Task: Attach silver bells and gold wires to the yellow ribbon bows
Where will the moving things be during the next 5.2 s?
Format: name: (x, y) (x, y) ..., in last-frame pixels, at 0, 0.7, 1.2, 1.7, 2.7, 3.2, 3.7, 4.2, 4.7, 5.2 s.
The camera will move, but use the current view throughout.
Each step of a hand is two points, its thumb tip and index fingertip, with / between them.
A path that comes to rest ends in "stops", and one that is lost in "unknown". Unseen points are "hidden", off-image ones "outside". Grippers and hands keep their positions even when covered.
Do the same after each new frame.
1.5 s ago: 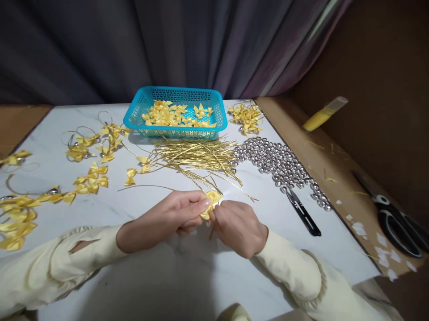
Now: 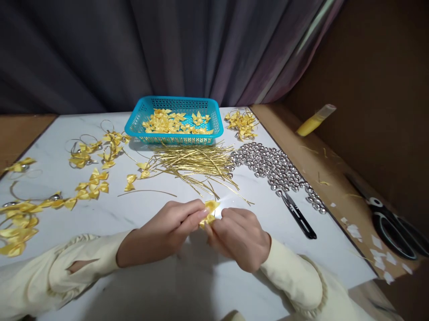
yellow ribbon bow: (209, 211) (210, 212) (206, 214) (199, 202) (201, 203) (199, 207) (207, 216) (205, 220) (207, 221) (208, 218)
thin gold wire: hidden hidden hidden hidden (220, 200) (217, 205) (216, 207) (216, 210) (215, 213) (222, 206)
left hand: (206, 212)/(192, 228) (202, 217)/(195, 234) (208, 210)/(193, 226) (199, 209)/(185, 206) (199, 217)/(184, 212) (198, 216)/(186, 214) (204, 211)/(191, 227) (200, 218)/(190, 234) (203, 216)/(188, 229) (206, 210)/(194, 227)
right hand: (210, 225)/(219, 242) (214, 231)/(212, 249) (217, 218)/(214, 223) (216, 215)/(211, 215) (211, 200)/(212, 212) (209, 208)/(213, 218) (211, 227)/(221, 227) (207, 217)/(216, 236) (221, 209)/(224, 230) (234, 198)/(234, 217)

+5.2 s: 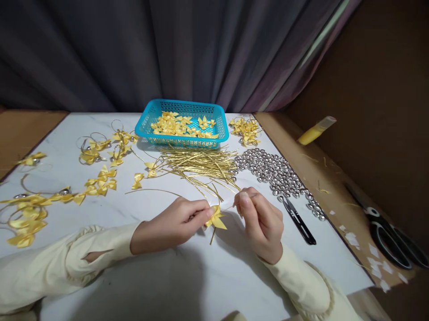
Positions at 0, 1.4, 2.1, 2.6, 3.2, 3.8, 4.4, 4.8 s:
yellow ribbon bow: (215, 218) (213, 214) (212, 212) (207, 213) (220, 196) (215, 191) (226, 191) (230, 196)
thin gold wire: (229, 208) (268, 201) (309, 193) (216, 218) (218, 226) (225, 215) (231, 204) (226, 208)
silver bell: hidden hidden hidden (207, 219) (216, 195) (208, 196) (227, 196) (231, 198)
left hand: (213, 211)/(201, 227) (210, 207)/(197, 222) (207, 206)/(196, 220) (209, 207)/(193, 216) (212, 194)/(218, 201) (201, 194)/(209, 196) (217, 190)/(220, 197) (210, 196)/(225, 202)
right hand: (242, 200)/(242, 218) (324, 175)/(305, 189) (384, 159)/(356, 174) (209, 229)/(218, 220) (228, 192)/(224, 205) (222, 194)/(220, 209) (224, 204)/(239, 209) (232, 205)/(229, 206)

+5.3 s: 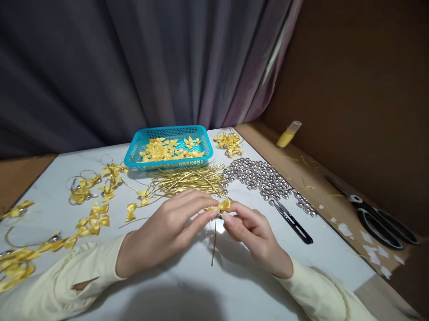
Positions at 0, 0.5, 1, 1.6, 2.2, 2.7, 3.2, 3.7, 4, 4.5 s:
yellow ribbon bow: (221, 207) (220, 208) (216, 211) (209, 211) (206, 209) (208, 212) (212, 212) (212, 214) (213, 215) (215, 211)
thin gold wire: (218, 236) (223, 249) (222, 236) (220, 223) (226, 205) hidden hidden hidden hidden hidden
silver bell: (221, 216) (216, 216) (213, 218) (210, 221) (199, 222) hidden hidden hidden (216, 219) hidden
left hand: (211, 213)/(221, 210) (209, 212)/(215, 218) (217, 216)/(218, 215) (208, 200)/(210, 207) (208, 198)/(207, 207) (209, 204)/(211, 204) (210, 206)/(212, 208) (210, 205)/(212, 209) (212, 207)/(214, 210) (214, 206)/(212, 206)
right hand: (226, 215)/(219, 223) (222, 214)/(218, 229) (218, 225)/(212, 226) (212, 221)/(213, 231) (236, 204)/(235, 217) (216, 221)/(210, 220) (218, 216)/(210, 217) (212, 215)/(215, 217) (217, 211)/(217, 215) (221, 211)/(218, 213)

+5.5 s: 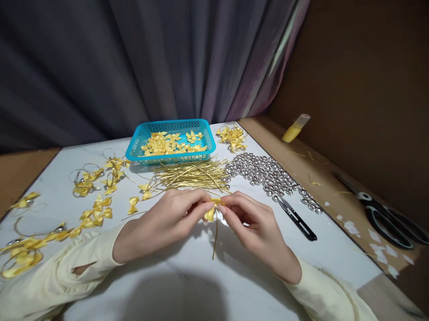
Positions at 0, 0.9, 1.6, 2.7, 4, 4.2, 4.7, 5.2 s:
right hand: (222, 209)/(217, 210) (225, 211)/(213, 212) (225, 211)/(215, 212) (219, 209)/(217, 215) (223, 208)/(221, 215) (221, 207)/(220, 215) (220, 205)/(222, 213) (225, 210)/(228, 212)

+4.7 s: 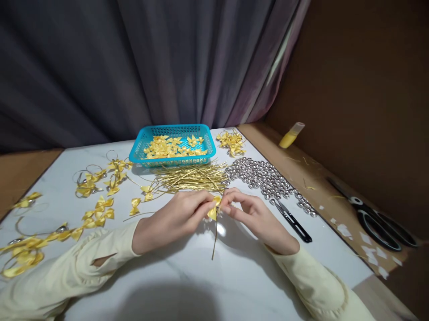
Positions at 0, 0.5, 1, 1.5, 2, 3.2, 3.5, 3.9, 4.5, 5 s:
yellow ribbon bow: (214, 209) (215, 208) (215, 206) (214, 202) (214, 197) (216, 194) (215, 192) (216, 195) (217, 200) (214, 197)
thin gold wire: (220, 214) (222, 211) (224, 212) (221, 211) hidden hidden (225, 198) (228, 199) (232, 200) (235, 200)
silver bell: hidden hidden (221, 207) (220, 205) hidden (204, 208) (210, 206) (220, 203) (222, 219) hidden
left hand: (213, 202)/(213, 210) (215, 203)/(216, 211) (214, 203)/(215, 209) (212, 198)/(212, 204) (212, 194)/(212, 199) (216, 191)/(214, 199) (214, 188)/(212, 194) (214, 190)/(212, 197) (216, 195)/(216, 201) (216, 193)/(217, 199)
right hand: (222, 206)/(223, 213) (226, 210)/(229, 212) (226, 208)/(228, 210) (224, 202)/(227, 207) (217, 203)/(221, 195) (219, 208)/(212, 205) (227, 204)/(227, 221) (214, 215)/(202, 208) (230, 213)/(224, 214) (247, 194)/(241, 187)

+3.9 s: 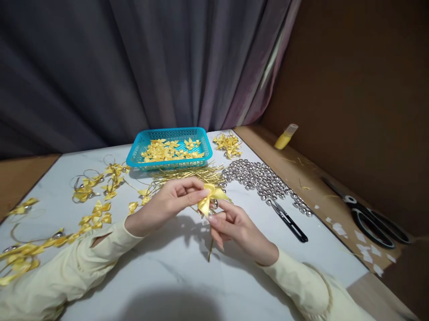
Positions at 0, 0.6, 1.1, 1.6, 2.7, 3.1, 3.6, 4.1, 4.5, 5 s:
yellow ribbon bow: (210, 197) (211, 202) (208, 199) (210, 199) (211, 207) (210, 204) stops
silver bell: (214, 205) (216, 220) hidden hidden hidden hidden hidden (214, 204) (214, 203) (217, 217)
left hand: (208, 192)/(206, 199) (210, 197)/(211, 203) (210, 195)/(211, 201) (209, 195)/(209, 202) (211, 205)/(215, 206) (208, 202)/(212, 203) (207, 199)/(209, 202) (207, 199)/(209, 201) (207, 199)/(209, 202) (207, 201)/(209, 205)
right hand: (208, 217)/(198, 210) (223, 214)/(218, 215) (240, 195)/(234, 188) (233, 207)/(230, 209) (219, 209)/(213, 212) (222, 208)/(218, 211) (221, 207)/(226, 218) (233, 205)/(243, 220) (230, 207)/(225, 221) (224, 206)/(225, 227)

